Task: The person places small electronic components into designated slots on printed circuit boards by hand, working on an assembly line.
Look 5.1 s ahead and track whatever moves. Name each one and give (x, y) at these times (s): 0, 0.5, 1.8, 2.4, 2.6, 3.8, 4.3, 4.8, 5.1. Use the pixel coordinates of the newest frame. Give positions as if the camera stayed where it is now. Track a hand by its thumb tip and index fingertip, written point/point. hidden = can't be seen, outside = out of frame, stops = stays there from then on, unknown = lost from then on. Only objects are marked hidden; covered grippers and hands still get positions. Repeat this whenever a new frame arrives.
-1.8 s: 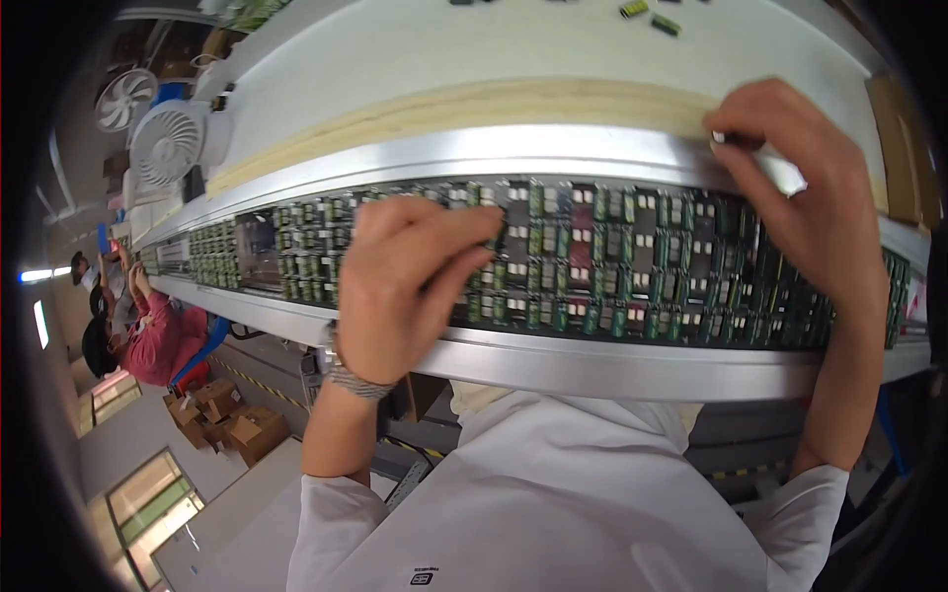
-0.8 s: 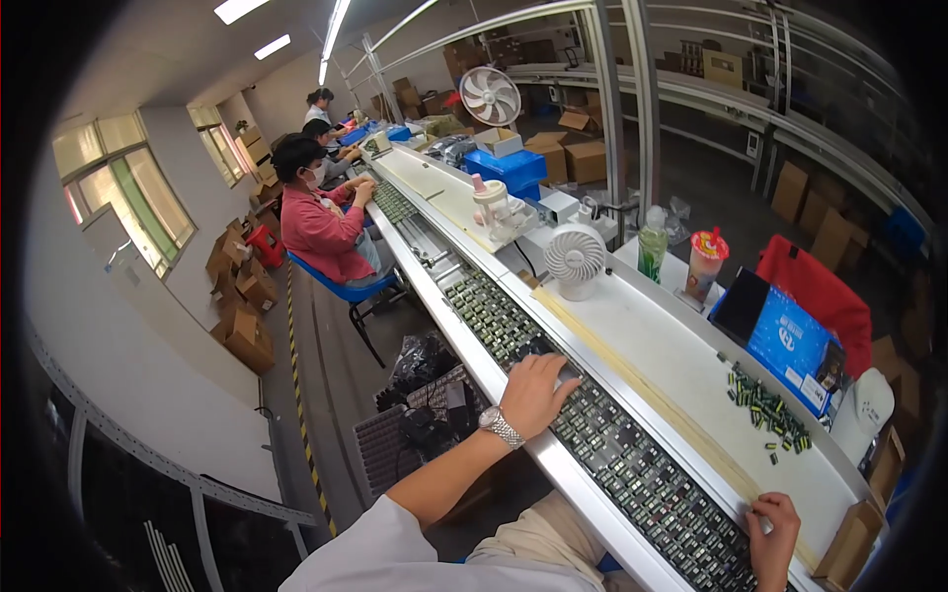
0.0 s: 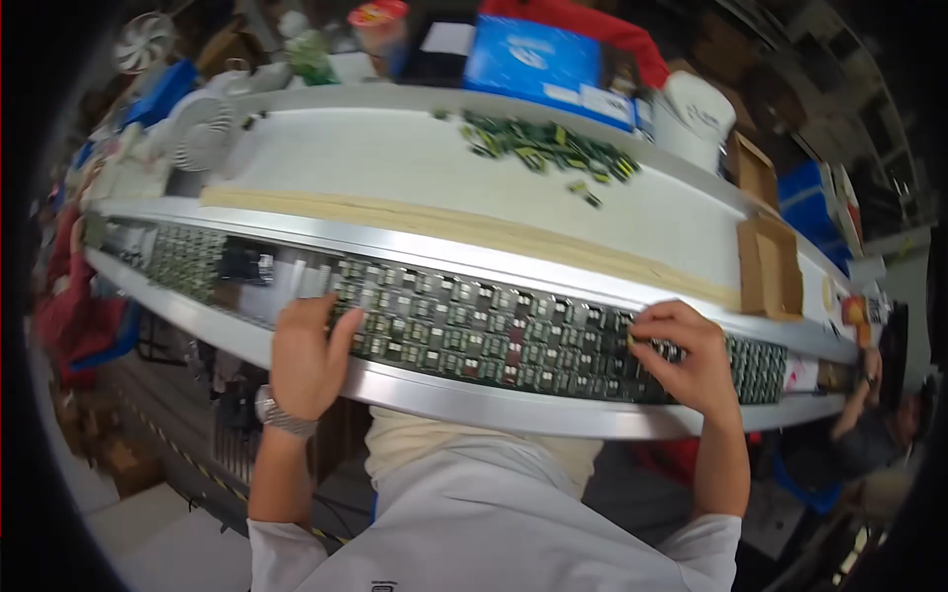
left hand: (357, 319)/(336, 300) (569, 204)/(583, 188) (539, 250)/(547, 235) (535, 259)/(554, 247) (531, 260)/(552, 246) (523, 255)/(532, 244) unknown
right hand: (639, 353)/(635, 333) (645, 357)/(640, 341) (636, 346)/(632, 332) (633, 349)/(628, 338) (629, 344)/(624, 332) (589, 228)/(588, 224) (632, 237)/(624, 215) (674, 281)/(671, 266) (646, 269)/(643, 255)

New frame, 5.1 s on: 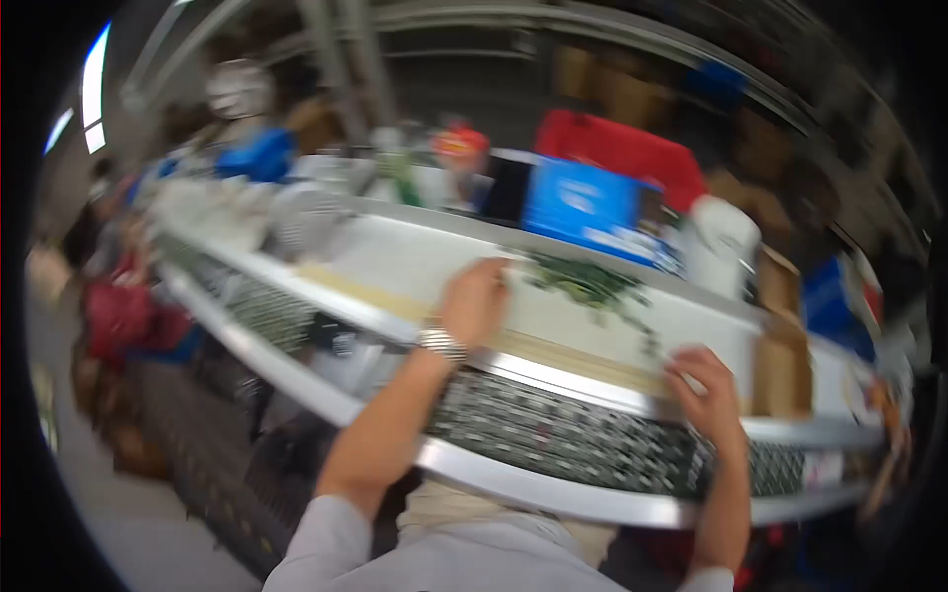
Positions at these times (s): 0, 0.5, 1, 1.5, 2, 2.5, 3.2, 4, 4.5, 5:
green cylindrical capacitor: hidden hidden hidden (565, 405) (574, 410) (569, 429) (571, 432) hidden hidden hidden
green cylindrical capacitor: hidden hidden hidden (655, 418) (654, 415) (652, 415) (650, 415) (643, 424) (622, 422) (621, 430)
left hand: (503, 289)/(512, 268) (614, 383)/(622, 385) (607, 395)/(613, 392) (551, 415)/(566, 405) (554, 419)/(572, 405) (552, 438)/(570, 424) (554, 441)/(570, 430) (599, 353)/(605, 341) (584, 348)/(588, 344) (593, 337)/(598, 332)
right hand: (671, 383)/(670, 371) (697, 373)/(694, 364) (691, 393)/(688, 384) (661, 431)/(653, 414) (664, 427)/(658, 414) unknown

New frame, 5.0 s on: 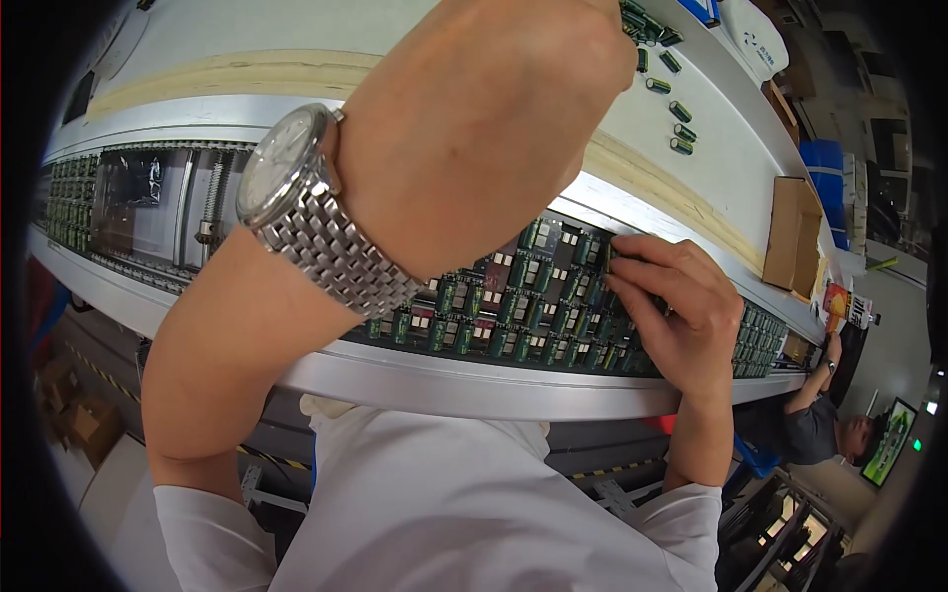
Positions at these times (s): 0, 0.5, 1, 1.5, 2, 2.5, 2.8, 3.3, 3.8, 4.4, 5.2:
green cylindrical capacitor: (681, 145) (681, 145) (681, 149) (681, 162) (687, 165) (710, 176) (671, 193) (576, 238) (555, 239) hidden hidden
green cylindrical capacitor: hidden hidden hidden hidden hidden hidden hidden hidden (525, 70) (406, 231) hidden
green cylindrical capacitor: hidden hidden hidden hidden hidden hidden (681, 111) (681, 111) (681, 111) (688, 136) hidden
left hand: (591, 82)/(603, 73) (563, 91)/(589, 78) (443, 272)/(486, 246) (433, 270)/(464, 246) (446, 271)/(471, 262) (667, 160)/(665, 150) (615, 105)/(601, 105) (485, 54)/(505, 42) (504, 74)/(528, 55) (372, 258)/(406, 222) (386, 270)/(411, 248)
right hand: (617, 284)/(616, 269) (625, 278)/(619, 255) (682, 161)/(681, 142) (692, 165)/(689, 150) (675, 185)/(674, 169) (710, 192)/(707, 175) (718, 199)/(713, 182) (587, 267)/(584, 249) (581, 261)/(574, 241) (676, 146)/(677, 118) (679, 155)/(681, 140)

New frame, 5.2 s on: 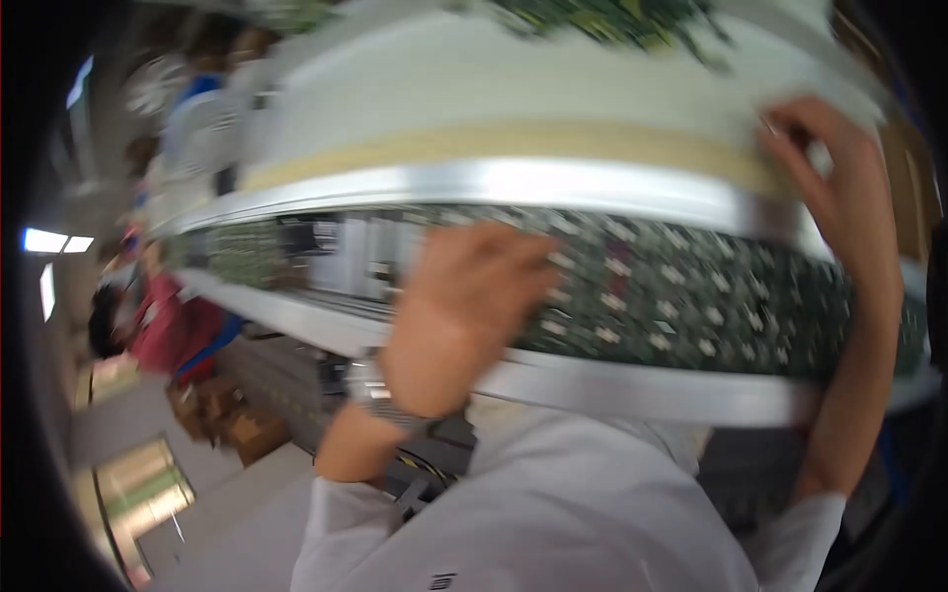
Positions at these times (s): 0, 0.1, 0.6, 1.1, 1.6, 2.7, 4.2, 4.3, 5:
green cylindrical capacitor: hidden hidden hidden (806, 283) (757, 271) hidden hidden hidden hidden
green cylindrical capacitor: (734, 79) (734, 79) (734, 79) (734, 79) hidden (619, 271) (665, 288) (664, 287) hidden
green cylindrical capacitor: hidden hidden hidden hidden hidden hidden (807, 197) (803, 199) (771, 236)
left hand: (535, 293)/(553, 274) (533, 277)/(538, 249) (509, 261)/(481, 234) (576, 258)/(561, 233) (721, 89)/(725, 76) (610, 287)/(632, 262) (630, 299)/(654, 287) (631, 299)/(655, 287) (647, 302)/(669, 279)
right hand: (782, 147)/(781, 131) (794, 166)/(796, 155) (802, 204)/(794, 183) (809, 311)/(805, 285) (769, 299)/(766, 280) (720, 78)/(721, 67) (795, 206)/(789, 182) (796, 205)/(792, 180) (784, 261)/(774, 234)

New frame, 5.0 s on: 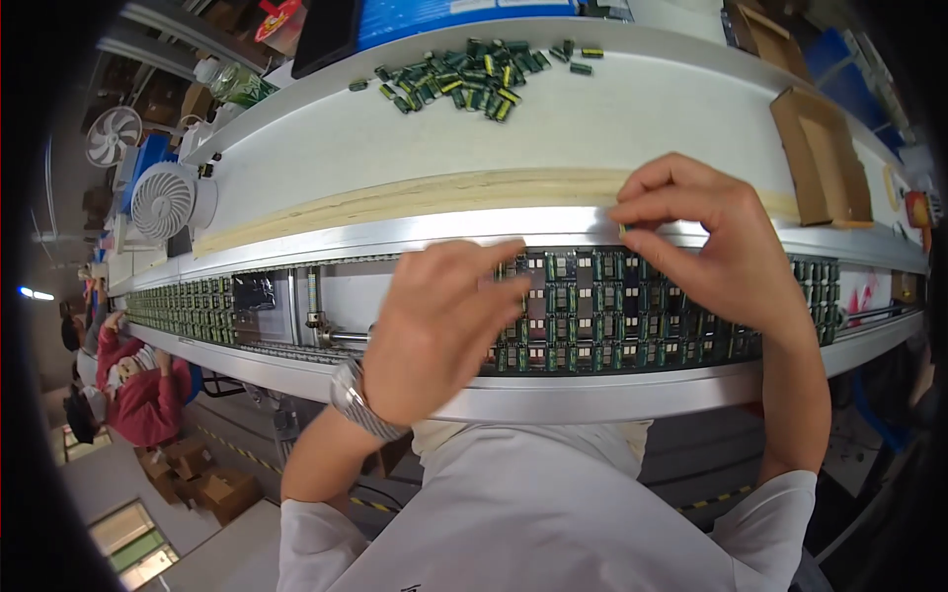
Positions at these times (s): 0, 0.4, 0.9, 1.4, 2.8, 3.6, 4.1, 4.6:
green cylindrical capacitor: (622, 228) (602, 266) (603, 253) hidden hidden hidden hidden hidden
green cylindrical capacitor: hidden hidden hidden (488, 159) (477, 285) hidden hidden hidden
green cylindrical capacitor: hidden (573, 69) (573, 69) (573, 69) (615, 170) (538, 266) stops
left hand: (510, 311)/(522, 288) (527, 110)/(520, 108) (503, 120)/(511, 111) (471, 181)/(481, 153) (465, 321)/(474, 299) (524, 119)/(515, 114) (431, 149)/(442, 142) (441, 157)/(449, 157)
right hand: (643, 246)/(623, 225) (622, 284)/(606, 266) (617, 274)/(610, 261) (608, 260)/(595, 236) (616, 175)/(603, 168) (570, 283)/(555, 266) stops

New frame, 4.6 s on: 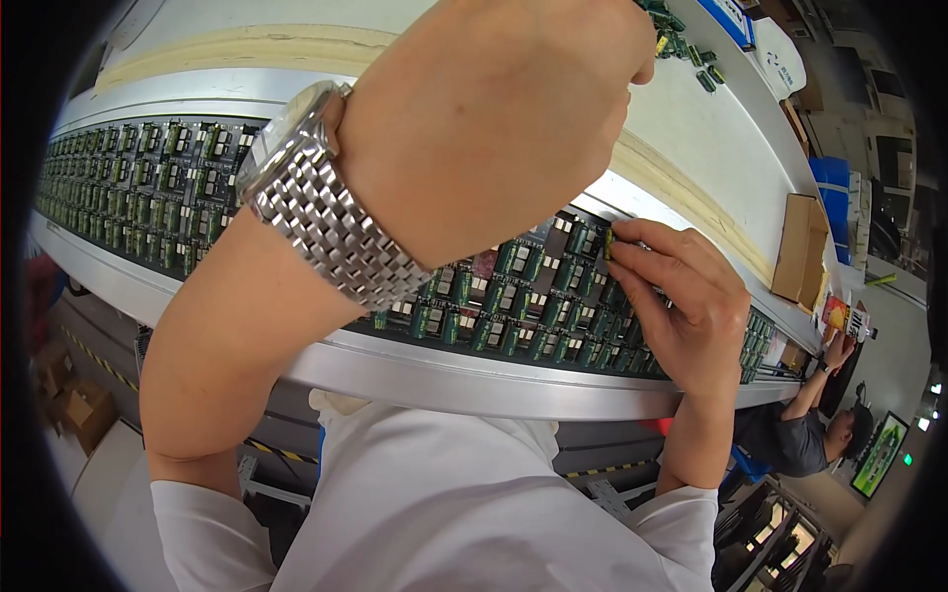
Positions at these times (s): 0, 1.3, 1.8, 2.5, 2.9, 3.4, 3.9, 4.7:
left hand: (599, 79)/(600, 84) (595, 111)/(603, 110) (598, 117)/(597, 115) (593, 128)/(601, 124) (572, 147)/(606, 143) (425, 252)/(453, 235) (428, 260)/(461, 241) outside
right hand: (618, 270)/(615, 255) (621, 274)/(614, 259) (632, 274)/(626, 260) (618, 272)/(615, 257) (612, 279)/(612, 244) (702, 94)/(697, 82) (707, 120)/(697, 111) (702, 160)/(699, 148)

